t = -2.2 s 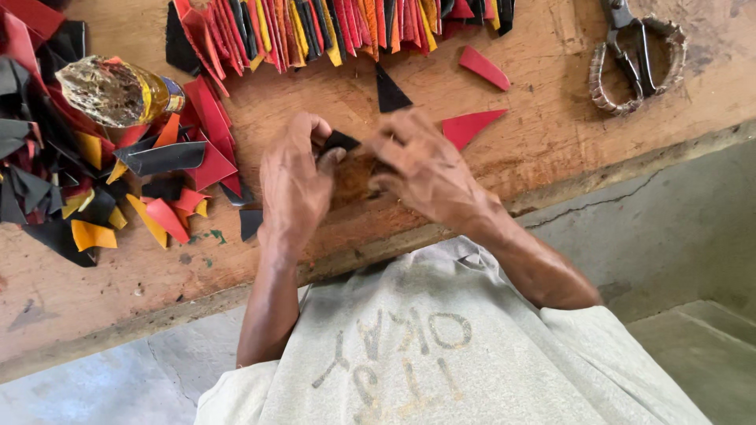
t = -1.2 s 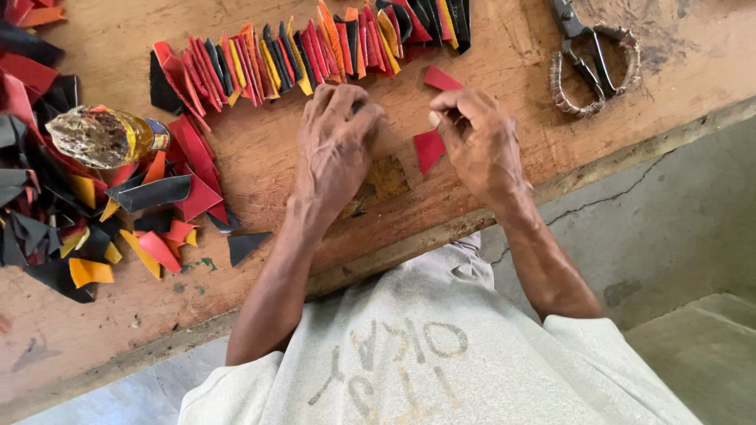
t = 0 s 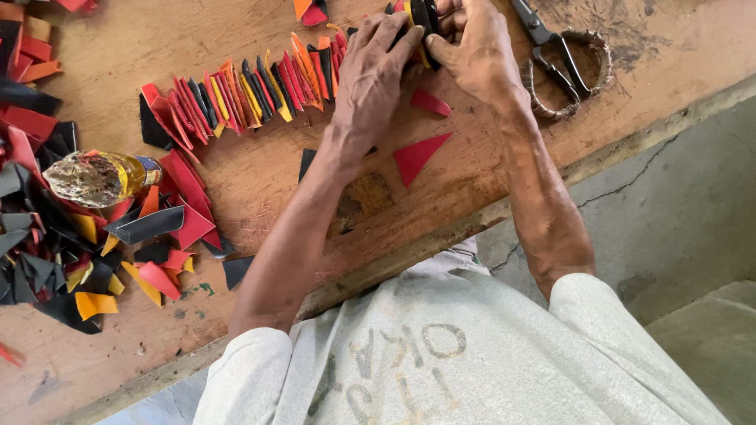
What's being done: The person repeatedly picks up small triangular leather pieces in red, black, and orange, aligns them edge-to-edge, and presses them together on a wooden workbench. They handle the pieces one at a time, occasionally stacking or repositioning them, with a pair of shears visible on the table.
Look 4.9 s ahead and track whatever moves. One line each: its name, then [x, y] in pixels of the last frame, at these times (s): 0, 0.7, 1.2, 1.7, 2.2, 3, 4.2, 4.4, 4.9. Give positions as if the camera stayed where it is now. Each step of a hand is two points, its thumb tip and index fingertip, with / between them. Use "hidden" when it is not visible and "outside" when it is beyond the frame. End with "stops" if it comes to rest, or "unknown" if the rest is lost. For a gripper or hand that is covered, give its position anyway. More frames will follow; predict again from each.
large tapered black leather piece: [428, 21] [457, 20] [490, 30] [486, 30] [492, 36] [496, 39] [278, 113] [276, 110] [295, 110]
short wide black leather piece: hidden [439, 29] [469, 32] [460, 35] [462, 44] [467, 52] [253, 118] [249, 115] [268, 114]
left hand: [415, 62]/[418, 24] [397, 51]/[411, 16] [391, 42]/[407, 18] [384, 64]/[404, 26] [388, 65]/[402, 5] [363, 34]/[383, 9] [270, 139]/[255, 97] [265, 135]/[247, 94] [284, 135]/[271, 87]
right hand: [431, 33]/[442, 8] [471, 28]/[485, 9] [502, 35]/[538, 13] [491, 37]/[512, 24] [491, 48]/[509, 44] [488, 61]/[507, 44] [362, 176]/[355, 162] [347, 221]/[331, 181] [353, 196]/[349, 177]

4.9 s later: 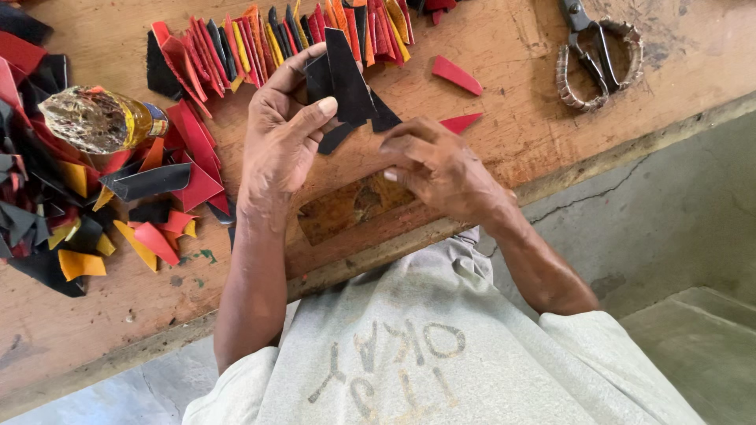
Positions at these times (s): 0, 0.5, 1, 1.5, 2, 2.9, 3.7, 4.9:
large tapered black leather piece: [348, 78] [345, 76] [374, 108] [377, 128] [431, 145] [444, 186] [444, 133] [450, 107]
narrow tapered black leather piece: hidden hidden hidden hidden [334, 92] [404, 156] [411, 115] [411, 115]
short wide black leather piece: [319, 78] [317, 79] [351, 104] [357, 118] [317, 103] hidden [377, 115] [377, 93]
left hand: [334, 103]/[324, 48] [332, 103]/[321, 45] [366, 130]/[363, 78] [356, 110]/[366, 91] [319, 84]/[322, 58] [404, 139]/[411, 131] [373, 99]/[367, 91] [282, 73]/[264, 45]
right hand: [389, 178]/[385, 157] [422, 150]/[427, 124] [411, 121]/[406, 80] [386, 122]/[396, 107] [445, 142]/[442, 134] [434, 174]/[429, 168] [424, 105]/[429, 81] [459, 105]/[454, 98]

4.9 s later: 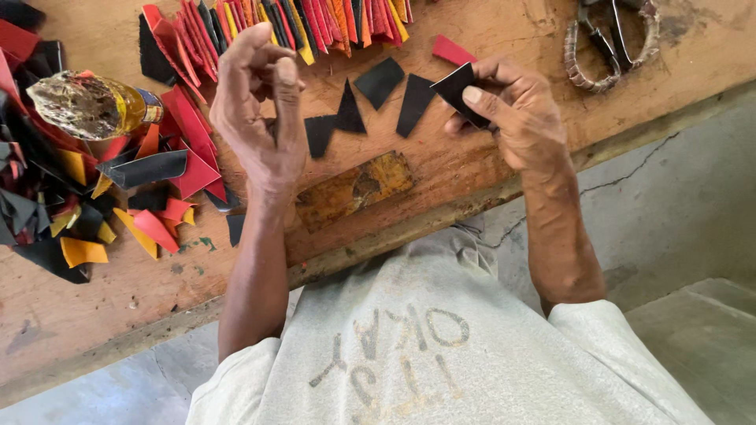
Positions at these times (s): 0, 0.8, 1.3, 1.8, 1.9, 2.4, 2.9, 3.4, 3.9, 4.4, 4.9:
large tapered black leather piece: [462, 94] [464, 83] [487, 66] [481, 70] [481, 71] [478, 70] [490, 63] [495, 57] [505, 52] [521, 47] [557, 12]
left hand: [285, 57]/[265, 27] [343, 132]/[339, 112] [332, 135]/[327, 101] [328, 88]/[336, 68] [332, 85]/[340, 64] [307, 85]/[309, 85] [287, 72]/[289, 53] [271, 69]/[278, 48] [285, 63]/[280, 48] [285, 66]/[279, 48] [341, 41]/[325, 12]
right hand: [472, 93]/[466, 84] [469, 90]/[473, 70] [490, 74]/[491, 49] [483, 75]/[481, 55] [483, 77]/[480, 57] [480, 74]/[478, 54] [524, 55]/[496, 42] [550, 41]/[499, 36] [567, 37]/[508, 31] [546, 44]/[523, 30] [545, 15]/outside

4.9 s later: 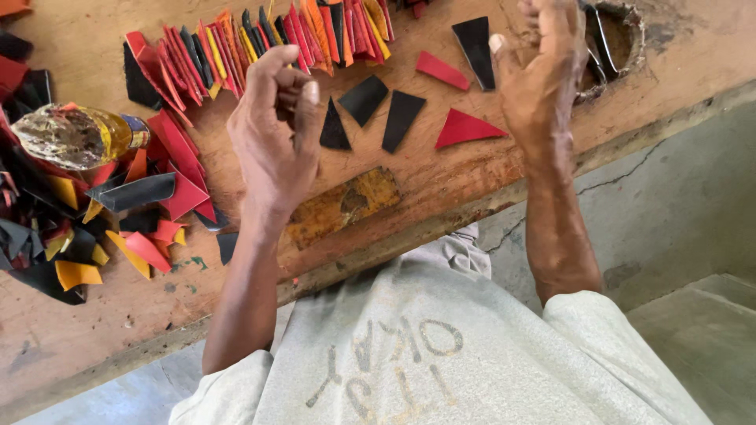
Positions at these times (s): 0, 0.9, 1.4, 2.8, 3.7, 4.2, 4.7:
short wide black leather piece: [363, 99] [363, 99] [363, 99] [375, 104] [382, 120] [379, 117] [374, 117]
tapered red leather piece: hidden outside outside [466, 94] [433, 100] [424, 94] [425, 97]
left hand: [308, 83]/[290, 59] [416, 25]/outside [425, 13]/outside [369, 110]/[366, 87] [379, 123]/[376, 91] [373, 126]/[368, 91] [375, 127]/[366, 88]
right hand: [505, 40]/[522, 9] [434, 5]/outside outside [480, 103]/[474, 79] [450, 114]/[441, 90] [441, 110]/[432, 85] [439, 110]/[433, 88]

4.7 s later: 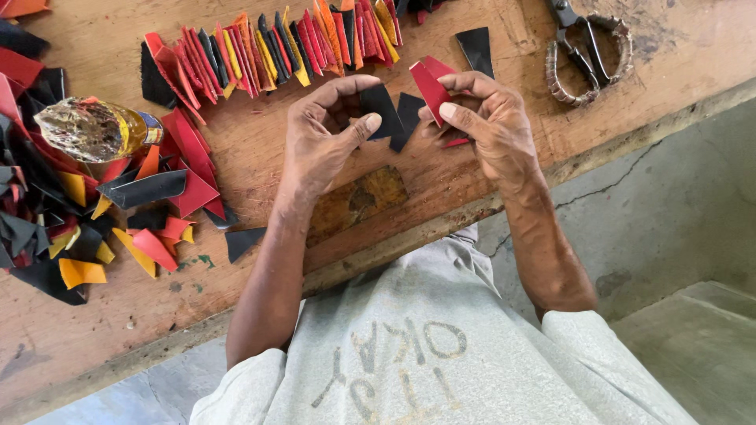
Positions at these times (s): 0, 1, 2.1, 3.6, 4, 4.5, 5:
tapered red leather piece: [431, 92] [421, 105] [409, 107] [398, 109] [395, 104] [394, 104] [391, 113]
left hand: [382, 120]/[373, 81] [384, 123]/[379, 91] [386, 125]/[381, 91] [368, 110]/[356, 92] [372, 113]/[358, 93] [373, 113]/[358, 92] [371, 112]/[363, 85]
right hand: [445, 106]/[439, 84] [421, 111]/[420, 95] [411, 113]/[413, 95] [407, 113]/[405, 90] [403, 107]/[400, 87] [400, 108]/[398, 95] [398, 113]/[395, 98]

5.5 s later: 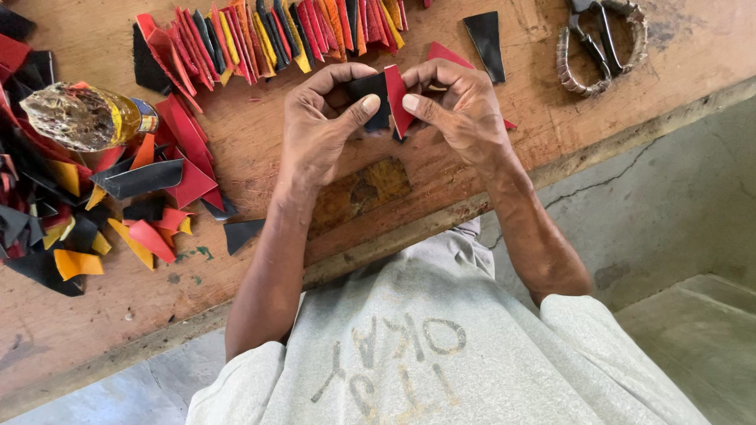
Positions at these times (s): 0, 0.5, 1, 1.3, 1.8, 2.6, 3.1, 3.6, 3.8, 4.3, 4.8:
short wide black leather piece: [371, 99] [371, 100] [373, 103] [375, 112] [380, 112] [374, 119] [369, 124] [368, 108] [369, 107] [366, 104] [363, 97]
tapered red leather piece: [398, 100] [400, 98] [401, 102] [403, 111] [407, 112] [400, 114] [391, 122] [397, 107] [396, 106] [392, 104] [390, 96]
left hand: [376, 103]/[369, 74] [377, 103]/[370, 73] [379, 105]/[371, 76] [382, 107]/[378, 83] [377, 104]/[384, 87] [370, 98]/[382, 91] [369, 99]/[371, 92] [373, 107]/[366, 77] [375, 104]/[369, 78] [374, 101]/[364, 78] [377, 108]/[362, 70]
right hand: [405, 101]/[403, 85] [405, 100]/[404, 84] [405, 99]/[402, 88] [405, 93]/[403, 90] [405, 89]/[403, 91] [396, 91]/[397, 94] [389, 95]/[396, 102] [398, 103]/[396, 84] [395, 102]/[394, 85] [388, 101]/[392, 82] [392, 109]/[393, 76]

